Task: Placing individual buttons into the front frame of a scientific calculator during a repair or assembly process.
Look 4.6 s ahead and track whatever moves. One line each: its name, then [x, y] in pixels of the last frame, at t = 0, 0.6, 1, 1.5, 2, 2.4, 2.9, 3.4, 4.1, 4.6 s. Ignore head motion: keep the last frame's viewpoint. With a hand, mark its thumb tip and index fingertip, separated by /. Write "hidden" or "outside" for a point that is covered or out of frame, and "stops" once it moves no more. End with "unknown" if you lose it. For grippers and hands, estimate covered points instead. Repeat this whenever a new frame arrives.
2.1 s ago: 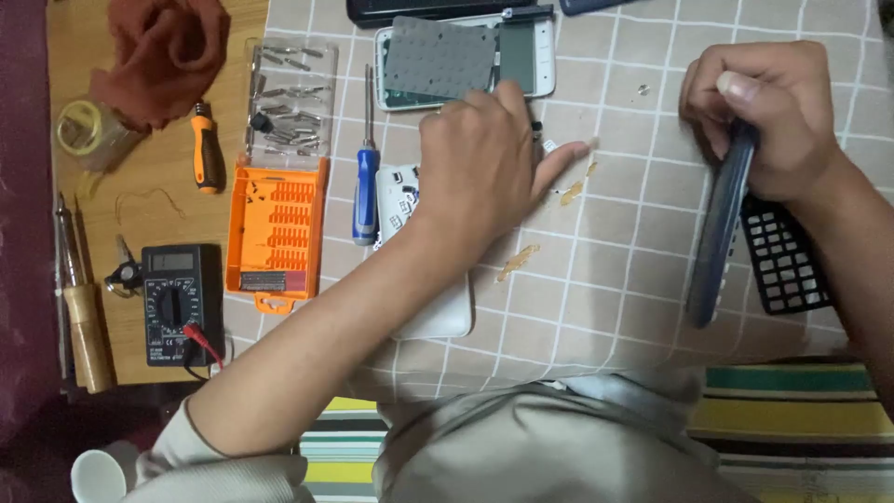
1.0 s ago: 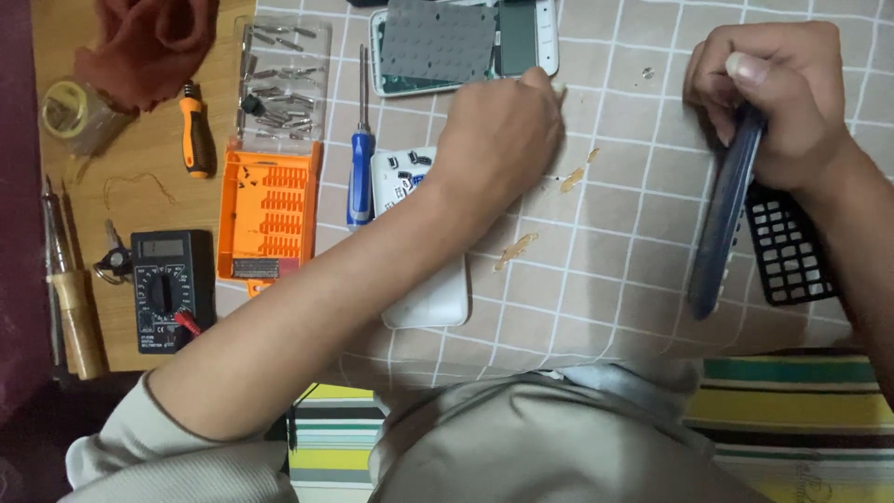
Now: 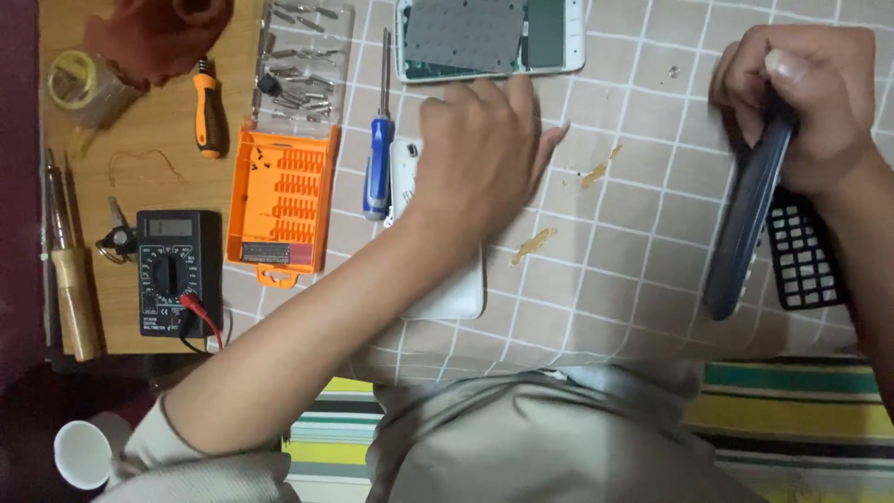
silver and blue scientific calculator: [746, 212] [748, 209] [746, 211] [749, 214] [748, 214] [729, 221] [623, 205] [602, 206] stops
white phone cover used as button tray: [443, 265] [443, 265] [443, 265] [443, 265] [443, 265] [443, 265] [392, 248] [394, 232] [422, 214] [424, 214]
left hand: [564, 126]/[505, 121] [551, 118]/[517, 149] [482, 195]/[403, 219] [477, 175]/[487, 168] [456, 180]/[465, 167] [478, 296]/[373, 240] [482, 308]/[374, 234] [494, 303]/[384, 254] [503, 292]/[402, 250] [503, 292]/[401, 250]
right hand: [768, 58]/[751, 115] [769, 59]/[751, 111] [767, 57]/[751, 116] [772, 58]/[754, 112] [771, 59]/[752, 111] [750, 56]/[736, 121] [535, 93]/[572, 101] [438, 116]/[421, 94] [448, 130]/[405, 67] [459, 145]/[429, 13]

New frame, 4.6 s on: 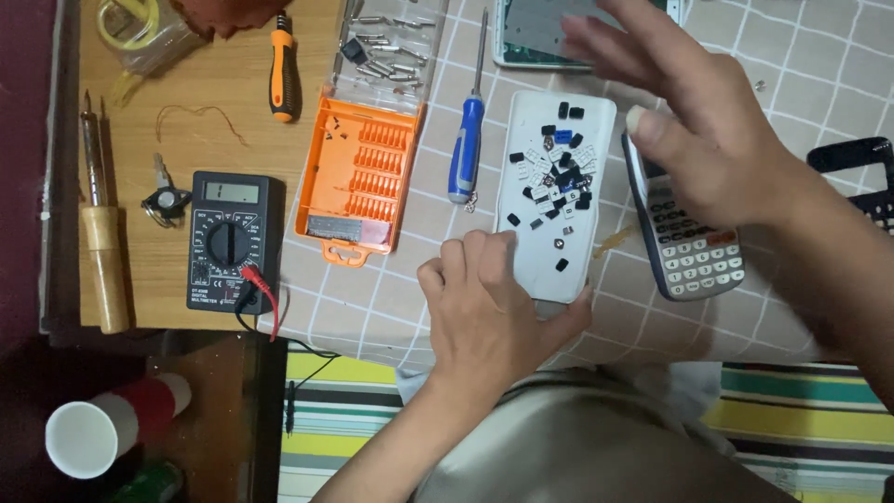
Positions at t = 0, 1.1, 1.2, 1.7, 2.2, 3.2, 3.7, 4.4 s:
silver and blue scientific calculator: [684, 224] [684, 224] [684, 224] [684, 224] [684, 224] [684, 224] [691, 216] [724, 199]
black calculator front frame: [862, 196] [862, 196] [862, 196] hidden hidden [658, 196] outside outside
small silver calculator button: [469, 204] [469, 204] [469, 204] [478, 198] [501, 197] hidden hidden hidden
left hand: [586, 285]/[505, 234] [588, 312]/[500, 224] [505, 249]/[484, 197] [486, 191]/[473, 185] [498, 185]/[504, 197] [592, 164]/[649, 99] outside outside
right hand: [636, 127]/outside [669, 186]/[663, 157] [675, 216]/[668, 179] [749, 243]/[736, 201] unknown

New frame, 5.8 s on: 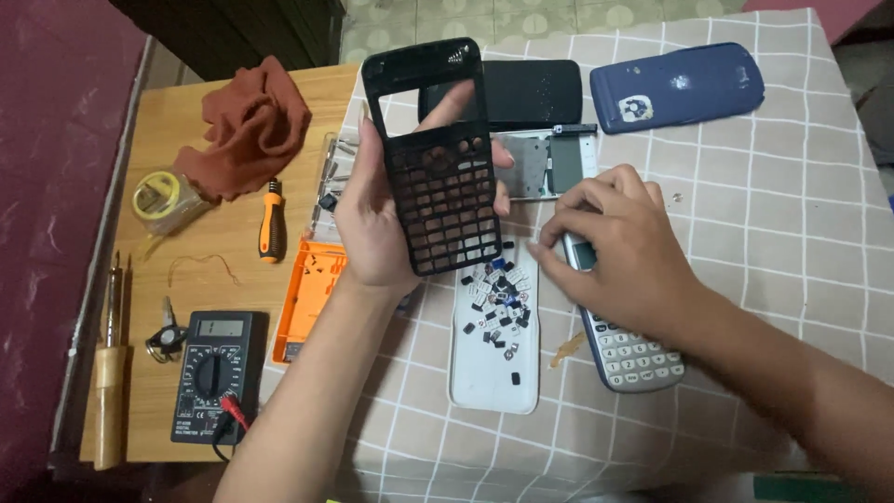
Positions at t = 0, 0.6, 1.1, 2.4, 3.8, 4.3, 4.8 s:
black calculator front frame: [436, 159] [436, 162] [447, 167] [460, 178] [496, 197] [509, 210] [504, 205]
small oval silver calculator button: hidden hidden hidden [582, 231] [572, 208] [543, 190] hidden
left hand: [364, 124]/[475, 85] [366, 128]/[472, 90] [379, 133]/[484, 96] [393, 131]/[503, 104] [434, 134]/[546, 128] [452, 141]/[556, 142] [445, 140]/[545, 137]
right hand: [532, 254]/[543, 242] [541, 267]/[552, 241] [525, 321]/[516, 299] [594, 236]/[578, 225] [572, 212]/[582, 205] [540, 191]/[558, 190] [569, 192]/[560, 186]

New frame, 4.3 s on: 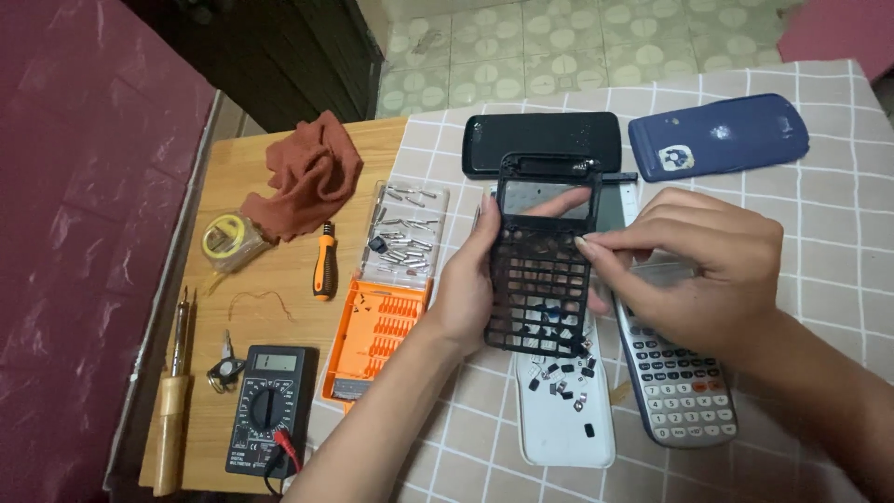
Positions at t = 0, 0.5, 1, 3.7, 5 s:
black calculator front frame: [543, 256] [538, 251] [538, 248] [514, 233] [529, 239]
small oval silver calculator button: [578, 240] hidden hidden hidden [549, 226]
left hand: [490, 193]/[589, 192] [483, 190]/[578, 187] [482, 188]/[577, 185] [455, 181]/[556, 168] [476, 184]/[572, 177]
right hand: [575, 241]/[593, 241] [603, 243]/[594, 237] [599, 270]/[581, 239] [798, 453]/[851, 443] [549, 219]/[566, 216]

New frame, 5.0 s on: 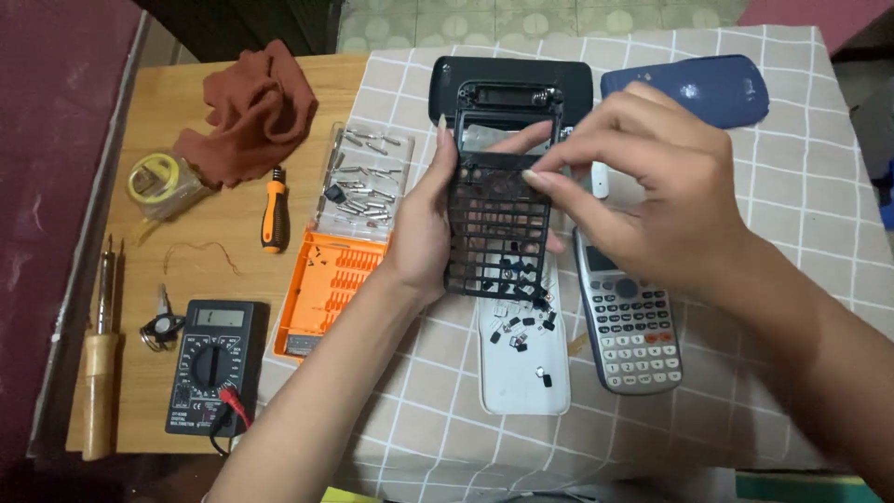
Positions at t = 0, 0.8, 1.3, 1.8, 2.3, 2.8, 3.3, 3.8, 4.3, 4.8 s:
left hand: [449, 127]/[550, 126] [436, 121]/[539, 115] [445, 125]/[544, 123] [442, 126]/[542, 123] [447, 125]/[542, 124] [440, 123]/[532, 122] [438, 121]/[533, 118] [443, 125]/[533, 122] stops
right hand: [527, 167]/[545, 165] [550, 225]/[544, 164] [539, 239]/[538, 167] [548, 233]/[556, 150] [528, 254]/[527, 165] [491, 254]/[549, 150] [492, 260]/[518, 169] [505, 274]/[518, 174] [533, 236]/[534, 161] [565, 205]/[553, 153]

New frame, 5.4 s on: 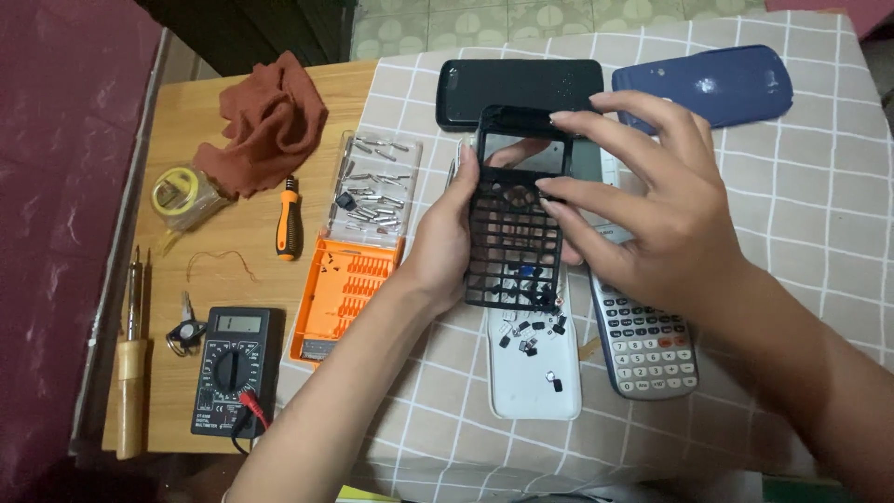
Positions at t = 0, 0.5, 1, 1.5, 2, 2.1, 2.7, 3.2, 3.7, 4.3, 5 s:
black calculator front frame: [518, 208] [513, 207] [511, 206] [513, 204] [507, 201] [508, 201] [507, 199] [505, 197] [501, 196] [502, 194] [467, 172]
small oval silver calculator button: hidden hidden hidden hidden hidden hidden hidden hidden [511, 185] [495, 175] [475, 161]
left hand: [471, 147]/[550, 138] [464, 144]/[539, 133] [454, 148]/[524, 137] [457, 146]/[531, 133] [449, 144]/[520, 133] [450, 145]/[522, 131] [448, 142]/[521, 131] [450, 143]/[519, 132] [442, 140]/[515, 129] [441, 141]/[516, 125] [388, 130]/[487, 96]
right hand: [547, 192]/[546, 186] [543, 193]/[548, 180] [541, 182]/[556, 179] [533, 181]/[535, 170] [544, 247]/[524, 197] [547, 248]/[528, 196] [527, 253]/[528, 177] [480, 285]/[521, 185] [492, 291]/[535, 166] [506, 270]/[521, 186] [518, 345]/[511, 321]

